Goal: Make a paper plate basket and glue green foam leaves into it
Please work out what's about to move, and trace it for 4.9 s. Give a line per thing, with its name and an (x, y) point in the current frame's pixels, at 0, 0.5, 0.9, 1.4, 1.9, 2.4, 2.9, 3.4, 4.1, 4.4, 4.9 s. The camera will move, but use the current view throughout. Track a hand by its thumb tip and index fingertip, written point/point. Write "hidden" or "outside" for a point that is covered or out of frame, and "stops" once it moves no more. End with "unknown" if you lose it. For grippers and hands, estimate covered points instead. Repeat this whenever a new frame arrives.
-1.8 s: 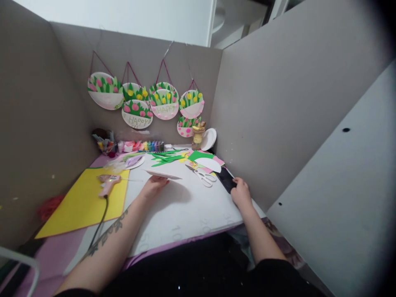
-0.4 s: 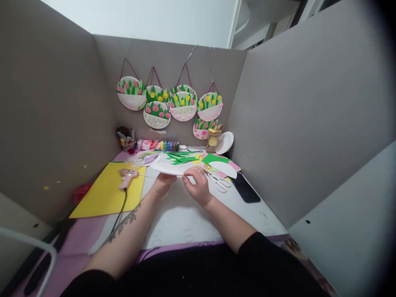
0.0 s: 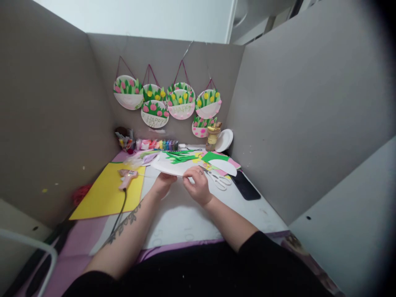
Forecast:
white paper plate basket: (172, 169) (171, 168) (172, 168) (171, 167) (171, 168) (171, 168) (170, 168) (170, 167) (170, 168) (169, 167) (163, 163)
left hand: (178, 177)/(177, 164) (175, 175)/(176, 165) (176, 176)/(177, 165) (172, 174)/(172, 167) (173, 175)/(173, 168) (172, 174)/(173, 168) (169, 172)/(173, 166) (164, 170)/(170, 164) (161, 168)/(170, 162) (158, 166)/(167, 161) (170, 171)/(170, 167)
right hand: (186, 178)/(184, 178) (187, 177)/(185, 176) (188, 177)/(185, 177) (188, 176)/(186, 174) (188, 176)/(187, 176) (188, 176)/(187, 175) (189, 176)/(187, 177) (189, 176)/(187, 176) (188, 177)/(186, 177) (187, 176)/(185, 176) (192, 173)/(187, 169)

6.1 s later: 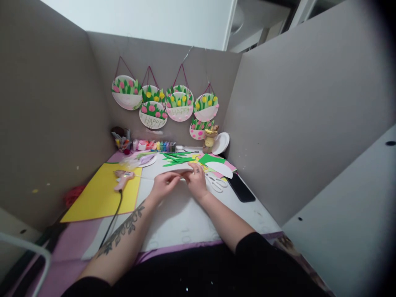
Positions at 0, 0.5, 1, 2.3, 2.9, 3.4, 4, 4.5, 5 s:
white paper plate basket: (176, 171) (181, 167) (177, 163) (180, 185) stops
black smartphone: (241, 188) (241, 188) (241, 188) (241, 188) (234, 177) (236, 185) (236, 189) hidden hidden
white half paper plate: (219, 168) (219, 168) (219, 168) (219, 168) (219, 168) (219, 168) (214, 163) (212, 163) hidden
left hand: (177, 181)/(179, 177) (162, 170)/(164, 167) (159, 168)/(160, 169) (166, 183)/(163, 184) (172, 181)/(169, 180) (173, 179)/(171, 179) (173, 179)/(171, 180) (173, 181)/(172, 182) (171, 184)/(172, 186)
right hand: (185, 175)/(183, 176) (194, 170)/(192, 168) (196, 169)/(196, 164) (192, 176)/(191, 174) (238, 184)/(236, 177) (235, 176)/(234, 171) (218, 169)/(218, 163) (216, 167)/(214, 168) (200, 154)/(199, 155)

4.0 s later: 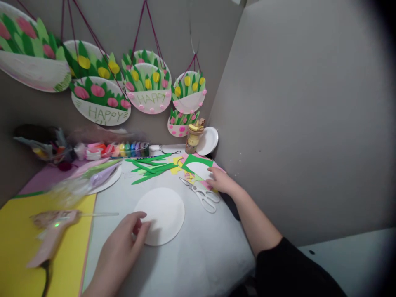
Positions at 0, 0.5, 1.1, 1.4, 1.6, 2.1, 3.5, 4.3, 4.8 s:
bunch of green foam leaves: (153, 167) (153, 167) (153, 167) (153, 167) (153, 167) (153, 167) (140, 176) (162, 146) (156, 160)
left hand: (149, 223)/(146, 217) (148, 224)/(148, 220) (147, 227)/(149, 224) (148, 241)/(153, 226) (146, 245)/(155, 226) (145, 249)/(156, 229) (150, 242)/(155, 231) stops
right hand: (207, 180)/(207, 171) (204, 175)/(201, 175) (184, 163)/(182, 162) (163, 159)/(160, 158) (162, 160)/(160, 158) (165, 160)/(165, 161) (155, 177)/(152, 175) (150, 154)/(153, 150) (151, 154)/(152, 152)

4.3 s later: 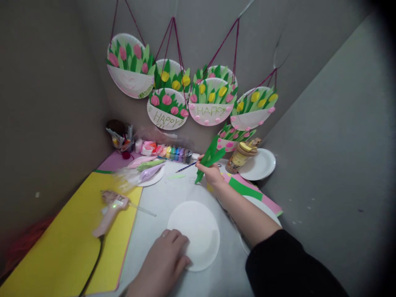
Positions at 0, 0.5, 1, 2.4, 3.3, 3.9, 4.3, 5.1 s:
bunch of green foam leaves: (210, 158) (199, 169) (198, 168) (164, 208) (156, 209) (158, 211) (152, 210) (141, 210)
light green foam leaf: (178, 177) (178, 177) (178, 177) (178, 177) (178, 177) (178, 177) (174, 179) (153, 215)
green foam leaf: hidden (198, 192) (198, 192) (198, 192) (188, 195) hidden hidden hidden
left hand: (185, 258)/(190, 251) (185, 260)/(191, 251) (173, 222)/(173, 216) (173, 211)/(179, 211) (169, 212)/(171, 212) (169, 211)/(173, 207) (165, 213)/(166, 210) (157, 210)/(158, 210)
right hand: (197, 164)/(199, 159) (196, 163)/(197, 161) (199, 155)/(201, 155) (172, 207)/(175, 207) (192, 197)/(193, 196) (168, 216)/(170, 216) (179, 180)/(176, 180) (158, 230)/(162, 227)

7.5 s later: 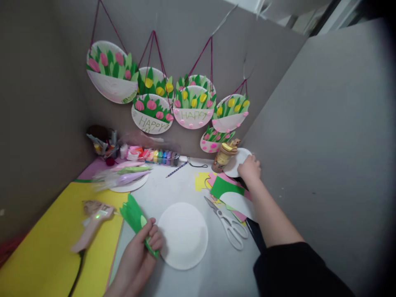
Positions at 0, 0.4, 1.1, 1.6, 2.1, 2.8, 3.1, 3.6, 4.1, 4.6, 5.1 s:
white paper plate basket: (182, 235) (182, 235) (182, 235) (182, 235) (182, 235) (182, 235) (182, 235) (185, 235) (180, 227) (180, 221) (185, 228)
bunch of green foam leaves: (137, 220) (139, 223) (144, 222) (143, 219) (167, 224) (185, 189) (195, 173) stops
plain white paper plate: (238, 163) (240, 161) (242, 160) (270, 148) (183, 204) (185, 192) (195, 176) stops
left hand: (153, 223)/(153, 223) (153, 222)/(152, 223) (155, 222)/(155, 223) (155, 222)/(153, 223) (164, 220)/(158, 208) (166, 200)/(163, 188) (167, 219)/(166, 212) (180, 285)/(189, 245) (178, 257)/(188, 234) (176, 251)/(180, 227) (174, 251)/(180, 228)
right hand: (242, 163)/(249, 155) (233, 168)/(245, 156) (240, 166)/(236, 159) (285, 157)/(291, 144) (195, 188)/(199, 189) (197, 187)/(199, 186) (205, 175)/(207, 175) (187, 188)/(183, 186) (143, 179)/(138, 174) (197, 161)/(194, 162) (196, 167)/(192, 162)

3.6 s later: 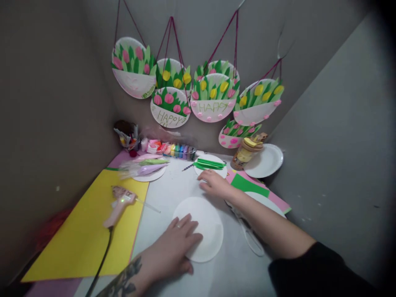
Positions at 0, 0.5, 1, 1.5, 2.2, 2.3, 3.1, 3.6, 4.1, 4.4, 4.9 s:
white paper plate basket: (198, 229) (194, 220) (194, 215) (197, 223) stops
pair of green foam leaves: hidden hidden hidden hidden (209, 154) (209, 152) (174, 196) (173, 192) (144, 188) (145, 188) (155, 190)
left hand: (192, 274)/(202, 238) (191, 248)/(201, 228) (189, 242)/(194, 220) (187, 241)/(194, 221) (188, 248)/(196, 224) (189, 250)/(197, 225) (182, 207)/(182, 215) (179, 204)/(178, 213) (156, 193)/(155, 194) (155, 195)/(156, 195) (166, 198)/(166, 199)
right hand: (202, 183)/(198, 181) (160, 171)/(156, 166) (213, 156)/(211, 157) (213, 162)/(209, 157) (214, 157)/(212, 155) (213, 157)/(212, 154) (176, 201)/(177, 193) (174, 199)/(178, 191) (179, 190)/(173, 186) (180, 191)/(172, 190) (198, 169)/(196, 170)

